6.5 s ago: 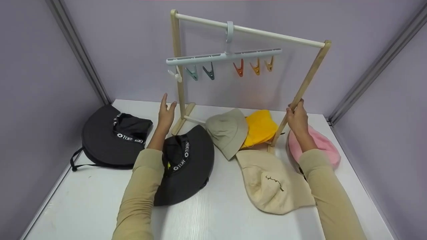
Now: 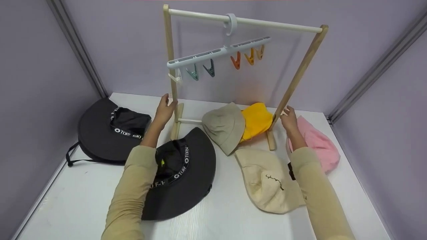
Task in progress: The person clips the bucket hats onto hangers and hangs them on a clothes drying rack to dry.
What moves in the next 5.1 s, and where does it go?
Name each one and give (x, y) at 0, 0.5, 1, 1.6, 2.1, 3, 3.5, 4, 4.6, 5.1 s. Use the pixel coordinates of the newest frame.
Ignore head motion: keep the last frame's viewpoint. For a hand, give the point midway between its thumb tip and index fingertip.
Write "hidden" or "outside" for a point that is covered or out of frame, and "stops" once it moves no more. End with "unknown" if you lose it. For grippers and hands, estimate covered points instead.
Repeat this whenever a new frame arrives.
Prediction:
black wide-brim hat with lettered band: (180, 172) (180, 172) (180, 172) (184, 174) (186, 173) (188, 168) (199, 158) (212, 148) (226, 137) (235, 135)
left hand: (170, 99) (152, 142) (140, 172) (152, 179) (155, 178) (155, 174) (168, 163) (183, 147) (199, 126) (209, 118)
right hand: (283, 112) (252, 133) (227, 157) (214, 164) (214, 161) (216, 154) (228, 147) (243, 140) (257, 135) (265, 130)

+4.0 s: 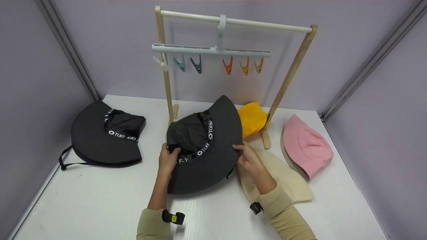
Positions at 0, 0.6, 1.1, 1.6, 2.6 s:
black wide-brim hat with lettered band: (204, 147) (218, 138) (227, 136) (233, 131) (238, 128)
left hand: (173, 145) (190, 125) (200, 117) (211, 114) (230, 110)
right hand: (233, 141) (247, 136) (256, 132) (257, 125) (267, 67)

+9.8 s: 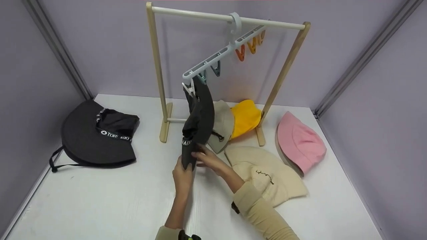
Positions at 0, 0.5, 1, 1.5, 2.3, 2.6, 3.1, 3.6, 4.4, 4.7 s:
black wide-brim hat with lettered band: (198, 123) (179, 109) (178, 110) (176, 111) stops
cream bucket hat with black script: (264, 175) (264, 175) (264, 175) (264, 175) (264, 175) (264, 175) (264, 175) (265, 175) (260, 164) (260, 162)
left hand: (187, 158) (178, 145) (171, 145) (172, 146) (171, 149) (193, 159) (230, 176) (240, 180) (239, 168) (245, 163)
right hand: (193, 148) (180, 140) (173, 141) (173, 142) (188, 142) (221, 141) (290, 164) unknown

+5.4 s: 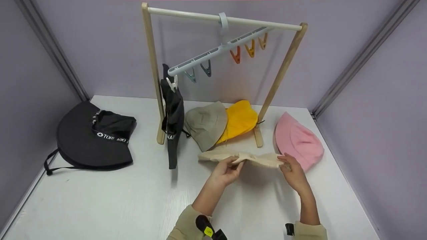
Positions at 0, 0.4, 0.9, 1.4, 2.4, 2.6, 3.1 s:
cream bucket hat with black script: (242, 158) (238, 155) (237, 151) (242, 150) (220, 152) (219, 152) (213, 152)
left hand: (237, 157) (234, 154) (237, 144) (236, 144) (211, 133) (208, 132) (202, 131)
right hand: (278, 162) (254, 156) (253, 146) (252, 130) (204, 95) (197, 81) (189, 74)

